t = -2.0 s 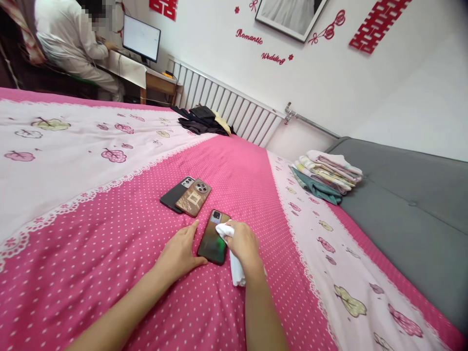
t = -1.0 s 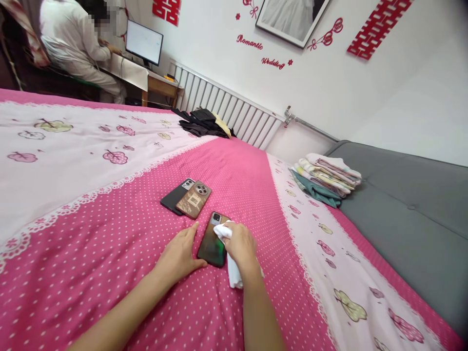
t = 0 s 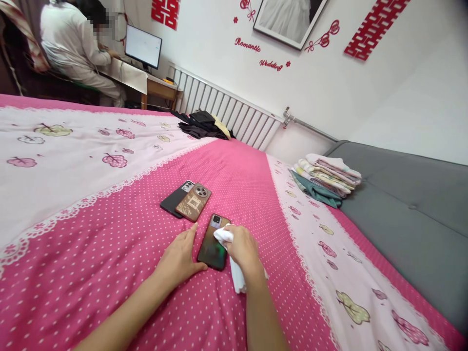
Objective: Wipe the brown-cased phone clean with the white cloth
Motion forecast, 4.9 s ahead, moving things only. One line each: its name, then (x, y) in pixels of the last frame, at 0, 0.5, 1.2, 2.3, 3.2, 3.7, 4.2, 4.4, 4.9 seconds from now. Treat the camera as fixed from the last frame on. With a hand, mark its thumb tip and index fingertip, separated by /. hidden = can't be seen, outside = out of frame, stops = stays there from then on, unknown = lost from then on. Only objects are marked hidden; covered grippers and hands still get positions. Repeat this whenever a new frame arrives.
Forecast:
white cloth: (234, 262) (216, 267) (238, 277) (238, 263) (218, 262) (232, 259) (236, 275) (230, 275) (221, 265)
right hand: (225, 240)/(223, 230) (207, 248)/(200, 238) (226, 262)/(221, 257) (230, 241)/(226, 233) (211, 243)/(205, 233) (227, 238)/(225, 228) (223, 257)/(218, 250) (218, 256)/(213, 249) (214, 247)/(208, 236)

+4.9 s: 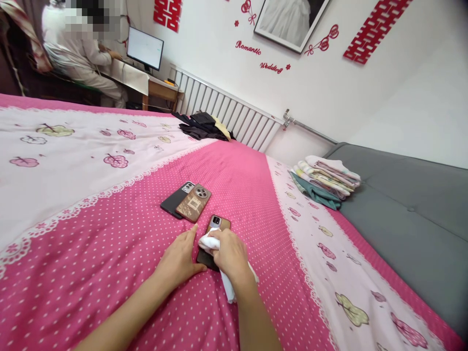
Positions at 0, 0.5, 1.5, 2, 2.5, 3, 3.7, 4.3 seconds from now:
white cloth: (221, 266) (232, 257) (217, 261) (226, 253) (238, 265) (217, 259) (233, 281) (238, 264)
right hand: (214, 248)/(208, 237) (228, 236)/(224, 227) (210, 241)/(204, 233) (222, 234)/(220, 223) (228, 247)/(224, 239) (209, 240)/(203, 233) (220, 265)/(213, 260) (231, 243)/(227, 236)

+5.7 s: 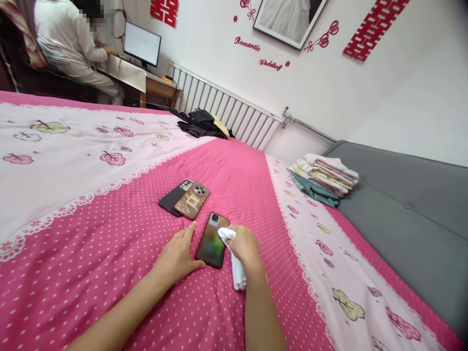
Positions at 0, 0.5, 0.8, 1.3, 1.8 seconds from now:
white cloth: (235, 259) (241, 278) (246, 245) (237, 246) (238, 244)
left hand: (200, 260)/(195, 225) (200, 257)/(196, 224) (160, 220)/(149, 196) (144, 215)/(126, 202) (144, 215)/(125, 201)
right hand: (228, 239)/(226, 233) (224, 272)/(214, 257) (241, 228)/(242, 216) (235, 230)/(235, 220) (233, 230)/(234, 220)

